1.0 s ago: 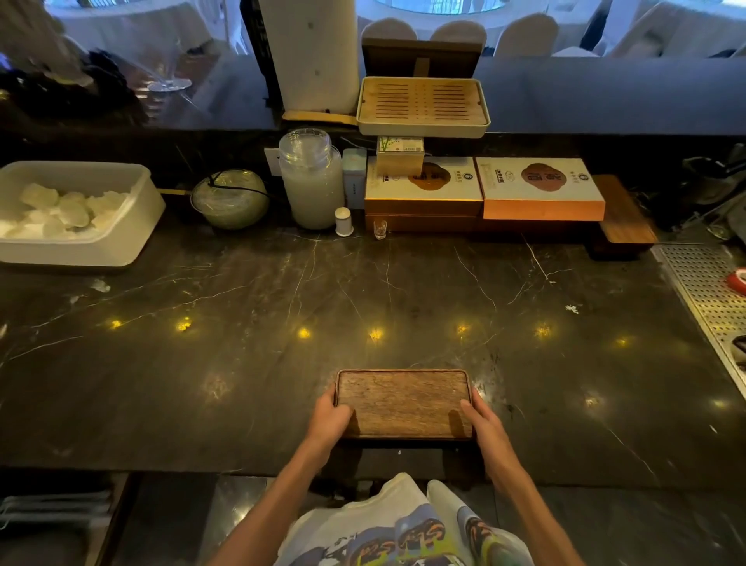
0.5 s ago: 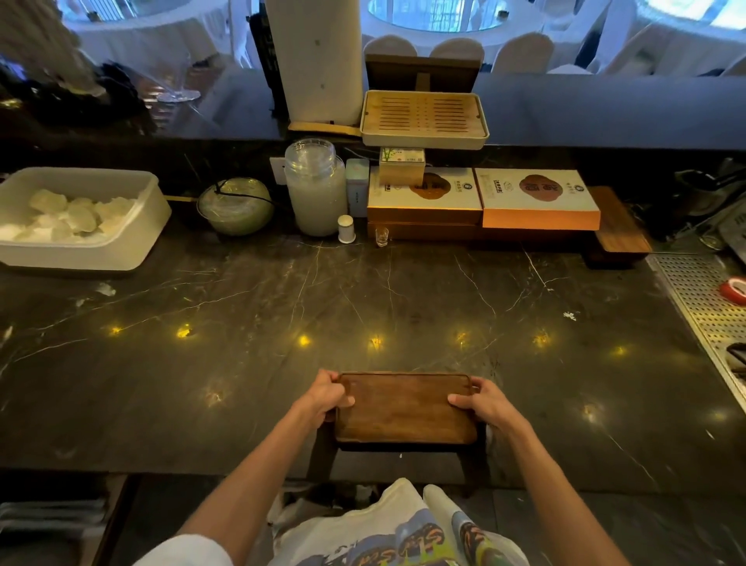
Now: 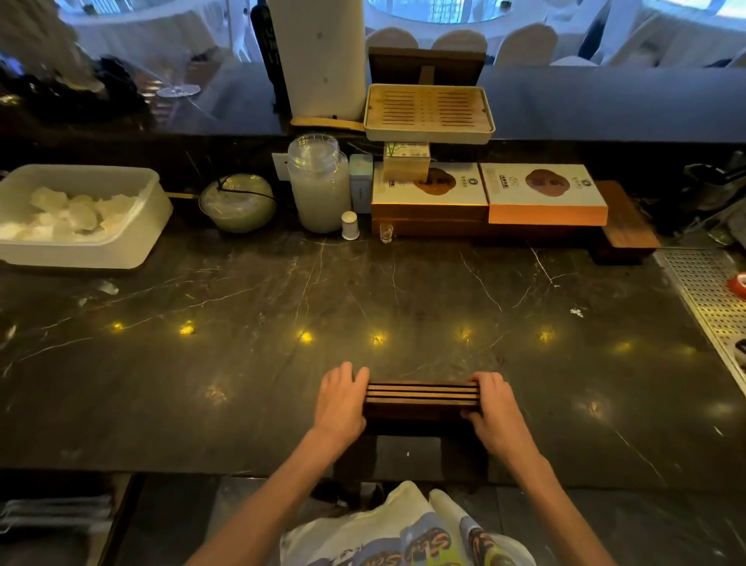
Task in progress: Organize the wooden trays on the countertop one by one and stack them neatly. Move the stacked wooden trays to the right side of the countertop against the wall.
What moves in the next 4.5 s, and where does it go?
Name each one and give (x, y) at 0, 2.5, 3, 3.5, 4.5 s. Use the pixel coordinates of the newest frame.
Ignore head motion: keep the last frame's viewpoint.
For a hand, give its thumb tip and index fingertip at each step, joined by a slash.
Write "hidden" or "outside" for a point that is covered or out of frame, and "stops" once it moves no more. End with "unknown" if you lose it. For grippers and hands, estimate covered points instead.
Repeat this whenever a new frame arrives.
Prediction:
stack of wooden trays: (421, 403) outside (628, 565) outside (698, 230)
right hand: (460, 412)/(466, 380) outside (647, 471)/(601, 448) outside (715, 227)/(711, 214)

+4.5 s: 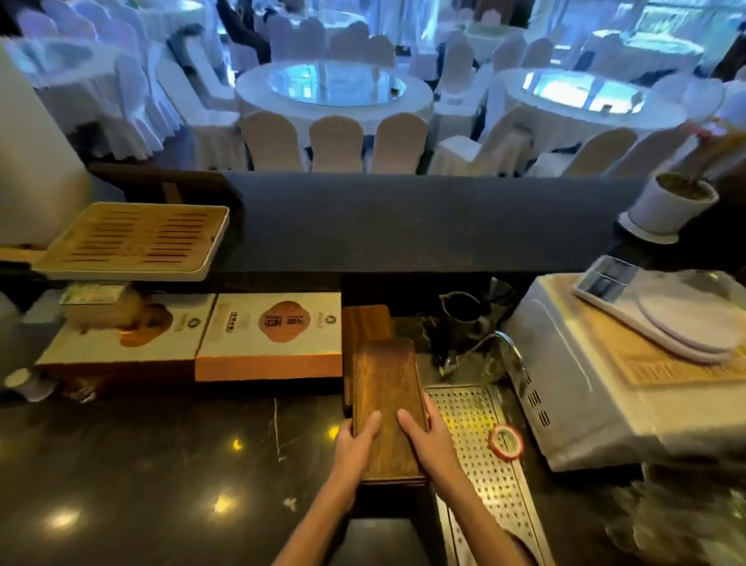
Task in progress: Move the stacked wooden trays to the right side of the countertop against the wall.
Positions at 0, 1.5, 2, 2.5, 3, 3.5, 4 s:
stack of wooden trays: (388, 411) (370, 342) stops
left hand: (383, 414)/(370, 415) (380, 384)/(351, 366) (352, 361)/(362, 364) (348, 361)/(363, 367) (357, 371)/(363, 375) (352, 371)/(368, 374) (361, 415)/(359, 373)
right hand: (398, 412)/(405, 387) (377, 339)/(383, 329) (376, 346)/(381, 337) (374, 342)/(383, 334) (383, 369)/(380, 372) (383, 363)/(379, 370) (388, 415)/(388, 373)

